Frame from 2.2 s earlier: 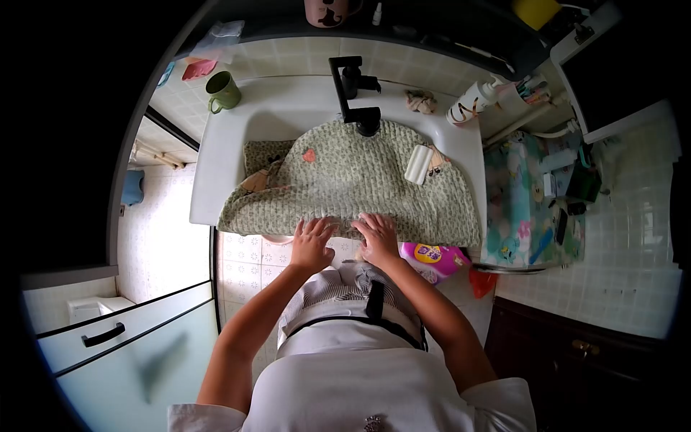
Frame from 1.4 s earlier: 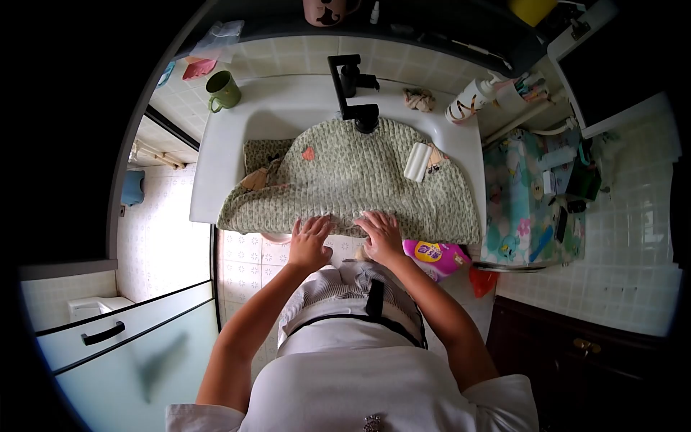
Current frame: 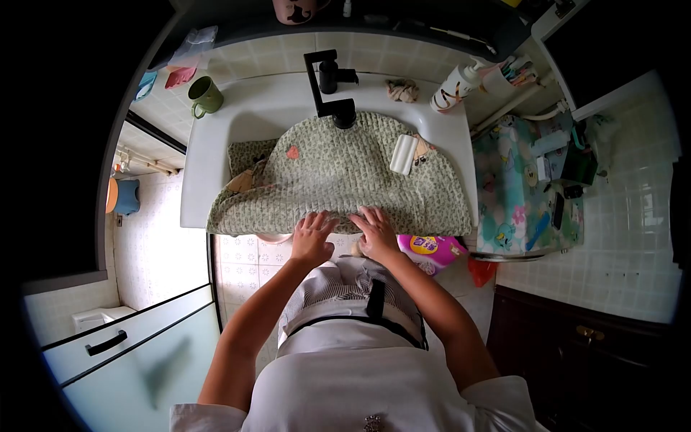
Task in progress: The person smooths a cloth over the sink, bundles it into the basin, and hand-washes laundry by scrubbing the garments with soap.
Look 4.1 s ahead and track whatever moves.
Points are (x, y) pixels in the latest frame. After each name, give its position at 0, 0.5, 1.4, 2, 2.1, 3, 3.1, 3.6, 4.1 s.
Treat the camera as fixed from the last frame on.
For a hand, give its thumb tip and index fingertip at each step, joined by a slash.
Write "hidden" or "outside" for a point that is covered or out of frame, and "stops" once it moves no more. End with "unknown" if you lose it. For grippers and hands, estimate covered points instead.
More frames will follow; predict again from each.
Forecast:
green quilted cloth: (339, 181) (341, 181) (344, 182) (349, 183) (349, 183) (359, 183) stops
left hand: (325, 244)/(337, 221) (331, 247)/(342, 223) (340, 251)/(355, 226) (342, 250)/(357, 226) (348, 246)/(362, 222) (373, 251)/(384, 223) (373, 254)/(384, 225) (373, 258)/(385, 229) (357, 251)/(370, 222)
right hand: (364, 236)/(353, 217) (368, 240)/(358, 222) (375, 244)/(364, 225) (395, 242)/(384, 221) (390, 239)/(382, 218) (405, 241)/(397, 221) (408, 247)/(399, 228) (419, 244)/(414, 225) (424, 243)/(422, 221)

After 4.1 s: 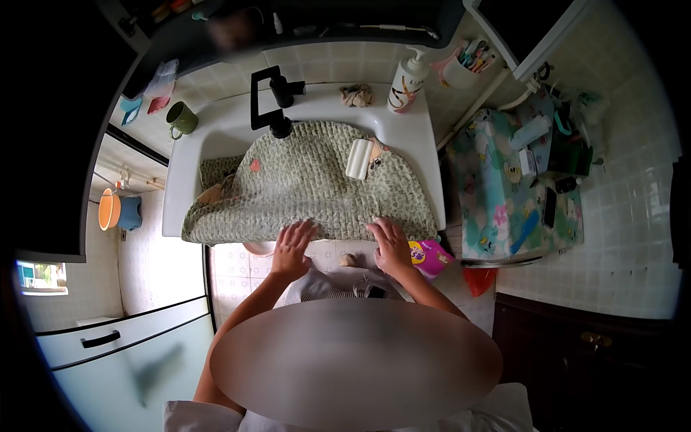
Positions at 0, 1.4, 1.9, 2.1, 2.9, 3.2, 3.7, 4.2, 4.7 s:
green quilted cloth: (307, 189) (280, 191) (293, 193) (293, 192) (271, 193) (273, 190) (273, 190) (270, 190) (280, 190)
left hand: (305, 257)/(315, 227) (216, 246)/(197, 228) (306, 264)/(299, 223) (334, 265)/(344, 228) (203, 254)/(199, 229) (245, 250)/(237, 221) (241, 250)/(251, 229) (220, 256)/(213, 225) (254, 250)/(271, 232)
right hand: (377, 248)/(370, 225) (216, 251)/(203, 229) (309, 240)/(305, 213) (346, 239)/(354, 214) (221, 255)/(216, 234) (291, 245)/(279, 231) (283, 247)/(282, 219) (263, 242)/(243, 227) (316, 252)/(318, 226)

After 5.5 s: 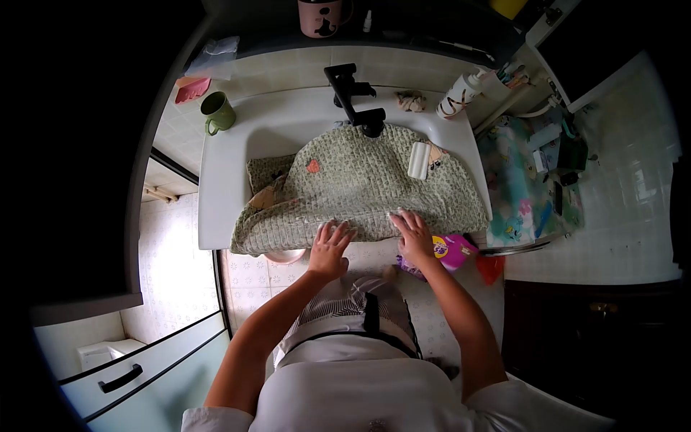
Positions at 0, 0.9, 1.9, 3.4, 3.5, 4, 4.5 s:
left hand: (342, 257)/(353, 230) (297, 267)/(298, 239) (300, 261)/(285, 230) (331, 240)/(328, 217) (309, 235)/(301, 213) (332, 247)/(331, 223) (363, 176)/(371, 174)
right hand: (404, 238)/(394, 216) (352, 250)/(342, 237) (336, 259)/(328, 251) (400, 235)/(410, 213) (372, 238)/(379, 213) (369, 235)/(369, 213) (373, 168)/(366, 172)

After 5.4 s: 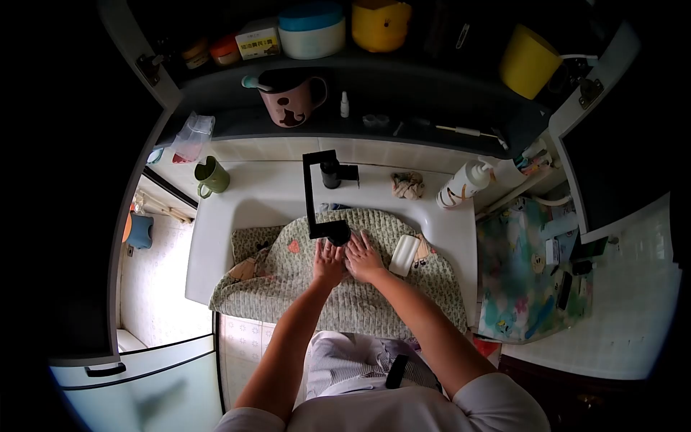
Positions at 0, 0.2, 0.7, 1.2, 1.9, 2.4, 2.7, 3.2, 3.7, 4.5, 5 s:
white ridged soap bar: (404, 255) (404, 255) (404, 255) (404, 255) (404, 255) (404, 255) (404, 255) (404, 255) (401, 261) (390, 246) (392, 273)
left hand: (347, 267)/(342, 242) (357, 290)/(346, 255) (337, 269)/(334, 267) (356, 288)/(345, 249) (357, 290)/(346, 257) (360, 293)/(345, 259) (363, 287)/(344, 252) (366, 293)/(344, 257) (346, 294)/(342, 278) (338, 301)/(335, 289) (341, 301)/(338, 289)
right hand: (344, 262)/(346, 242) (352, 278)/(351, 257) (357, 265)/(362, 264) (353, 278)/(353, 249) (353, 280)/(354, 254) (353, 282)/(355, 254) (344, 266)/(349, 240) (349, 271)/(346, 244) (407, 278)/(394, 254) (398, 250)/(397, 247) (395, 274)/(395, 268)

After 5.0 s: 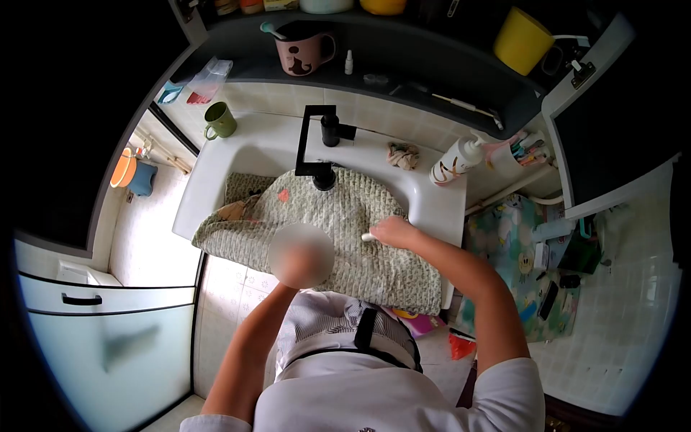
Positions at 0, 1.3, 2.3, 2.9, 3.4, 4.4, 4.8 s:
green quilted cloth: (326, 239) (323, 238) (307, 229) (317, 233) (325, 235) (319, 205) (321, 207)
white ridged soap bar: (374, 237) (430, 211) stops
left hand: (319, 255)/(318, 243) (252, 241)/(240, 226) (242, 169)/(244, 165) (284, 236)/(284, 205) (269, 259)/(284, 242) (316, 203)/(327, 206) (324, 210)/(330, 216)
right hand: (376, 237)/(377, 231) (302, 268)/(309, 250) (310, 285)/(326, 258) (331, 261)/(347, 251) (405, 290)/(440, 300) (335, 193)/(330, 198) (331, 202)/(330, 210)

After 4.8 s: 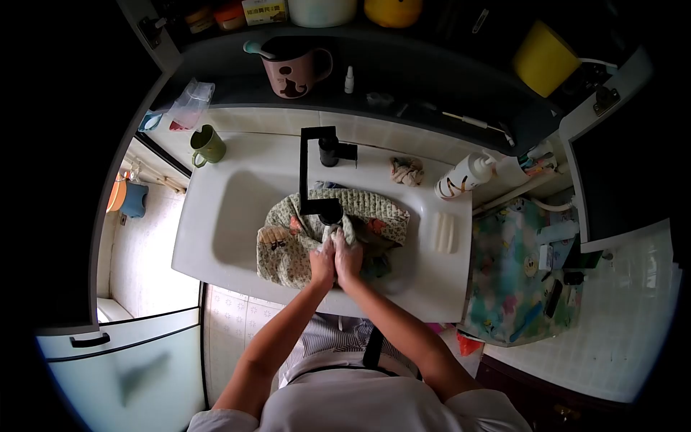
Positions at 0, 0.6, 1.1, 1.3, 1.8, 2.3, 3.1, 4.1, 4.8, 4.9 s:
green quilted cloth: (327, 235) (336, 234) (334, 236) (333, 235) (326, 236) (331, 245) (343, 250) (332, 269) (334, 272) (345, 268)
left hand: (331, 239)/(337, 243) (285, 240)/(276, 232) (333, 242)/(314, 232) (329, 242)/(324, 243) (352, 245)/(349, 247) (310, 230)/(288, 211) (332, 231)/(330, 221) (337, 241)/(341, 258) (300, 241)/(303, 243) (321, 252)/(323, 256)
right hand: (338, 231)/(336, 237) (405, 226)/(412, 208) (339, 241)/(351, 248) (339, 234)/(340, 247) (351, 224)/(349, 233) (352, 216)/(370, 217) (390, 221)/(387, 209) (341, 229)/(347, 239) (340, 248)/(344, 237) (366, 225)/(373, 216)

